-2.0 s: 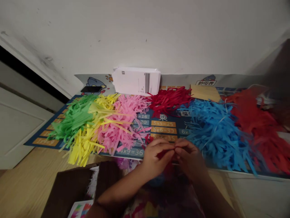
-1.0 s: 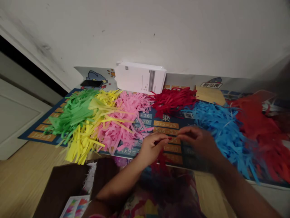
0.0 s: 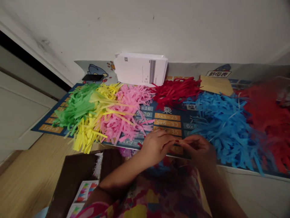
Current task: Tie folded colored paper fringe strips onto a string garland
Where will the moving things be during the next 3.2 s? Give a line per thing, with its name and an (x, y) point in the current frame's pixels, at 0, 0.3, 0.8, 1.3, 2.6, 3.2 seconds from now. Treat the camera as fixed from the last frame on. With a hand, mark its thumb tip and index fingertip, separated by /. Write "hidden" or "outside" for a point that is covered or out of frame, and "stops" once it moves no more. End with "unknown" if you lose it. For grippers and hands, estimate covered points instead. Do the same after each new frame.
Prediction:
red paper fringe strip: (166, 160) (165, 159) (164, 156) (167, 159) (161, 145) (155, 152)
white garland string: (231, 116) (231, 116) (231, 116) (231, 116) (223, 122) (169, 134)
left hand: (174, 140)/(176, 140) (175, 142)/(176, 141) (177, 148)/(178, 142) (177, 146)/(180, 143) (169, 131)/(169, 130) (161, 133)/(158, 130)
right hand: (178, 142)/(183, 142) (178, 144)/(179, 142) (177, 146)/(178, 144) (181, 144)/(179, 144) (248, 89)/(238, 96) (173, 140)/(169, 140)

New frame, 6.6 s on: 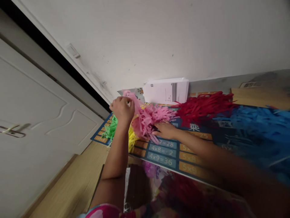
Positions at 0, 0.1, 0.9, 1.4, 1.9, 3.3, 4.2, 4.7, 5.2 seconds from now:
pink paper fringe strip: (135, 108) (136, 99) (102, 99) (130, 85) (193, 135) (193, 146) (191, 154) (190, 152) (189, 151)
left hand: (132, 101)/(131, 102) (134, 96)/(133, 98) (81, 95)/(78, 101) (142, 98)/(143, 98) (189, 155)/(194, 151) (187, 161)/(190, 159) (183, 164)/(183, 145) (180, 162)/(184, 161) (180, 146)/(178, 149)

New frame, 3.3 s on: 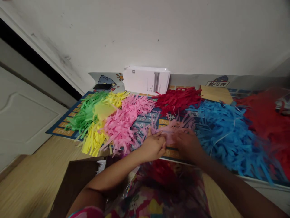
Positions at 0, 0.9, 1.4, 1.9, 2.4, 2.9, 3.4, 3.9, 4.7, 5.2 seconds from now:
pink paper fringe strip: (169, 133) (167, 140) (166, 139) (166, 138) (166, 138) (167, 137) (167, 138) (165, 135) stops
left hand: (163, 147)/(166, 145) (159, 150)/(161, 133) (157, 148)/(160, 147) (158, 134)/(156, 137) (158, 135)/(156, 137) (160, 134)/(160, 133) (162, 144)/(162, 141) (157, 138)/(157, 138) (157, 134)/(155, 137) (157, 132)/(152, 137)
right hand: (177, 142)/(172, 140) (178, 147)/(176, 145) (173, 148)/(171, 149) (173, 136)/(175, 138) (173, 136)/(175, 139) (175, 134)/(177, 133) (174, 141)/(174, 142) (174, 139)/(173, 137) (175, 133)/(176, 136) (173, 131)/(176, 135)

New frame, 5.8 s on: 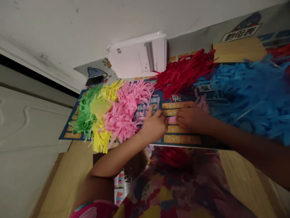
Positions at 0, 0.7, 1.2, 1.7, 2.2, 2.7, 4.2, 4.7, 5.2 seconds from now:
pink paper fringe strip: (172, 121) (170, 121) (170, 121) (171, 120) (169, 119) (169, 121) (188, 151) (184, 156) (178, 147)
left hand: (167, 123)/(163, 124) (159, 123)/(159, 124) (160, 121)/(157, 122) (167, 124)/(165, 123) (165, 120)/(165, 120) (163, 123)/(164, 122) (172, 137)/(180, 135) (185, 138)/(188, 138) (183, 136)/(179, 137)
right hand: (178, 119)/(181, 121) (180, 118)/(182, 120) (180, 117)/(183, 119) (176, 119)/(179, 121) (172, 119)/(173, 118) (174, 120)/(174, 121) (176, 140)/(181, 142) (186, 139)/(190, 134) (183, 122)/(184, 125)

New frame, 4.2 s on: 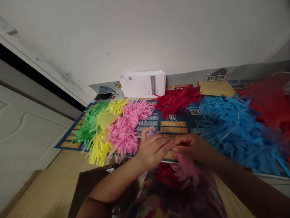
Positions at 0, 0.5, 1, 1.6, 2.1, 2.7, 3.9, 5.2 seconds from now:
pink paper fringe strip: (180, 159) (179, 164) (176, 163) (164, 161) (167, 171) (173, 170) (177, 170) (168, 160)
white garland string: (227, 133) (227, 133) (227, 133) (227, 133) (227, 133) (227, 133) (227, 133) (229, 127)
left hand: (168, 146)/(174, 144) (179, 149)/(182, 150) (177, 147)/(174, 149) (165, 132)/(164, 136) (180, 142)/(183, 143) (184, 146)/(187, 145) (183, 147)/(189, 146) (179, 136)/(176, 142)
right hand: (171, 149)/(175, 153) (179, 149)/(183, 147) (177, 136)/(178, 139) (192, 110)/(190, 109) (184, 144)/(186, 141) (190, 145)/(191, 146) (190, 147)/(186, 145) (241, 90)/(238, 93)

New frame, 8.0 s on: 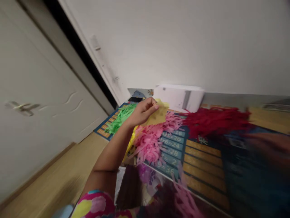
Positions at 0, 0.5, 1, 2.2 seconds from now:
yellow paper fringe strip: (155, 114) (198, 165) (217, 167) (206, 169)
left hand: (159, 106)/(153, 109) (205, 147)/(192, 145) (203, 171)/(215, 164) (192, 159)/(188, 161)

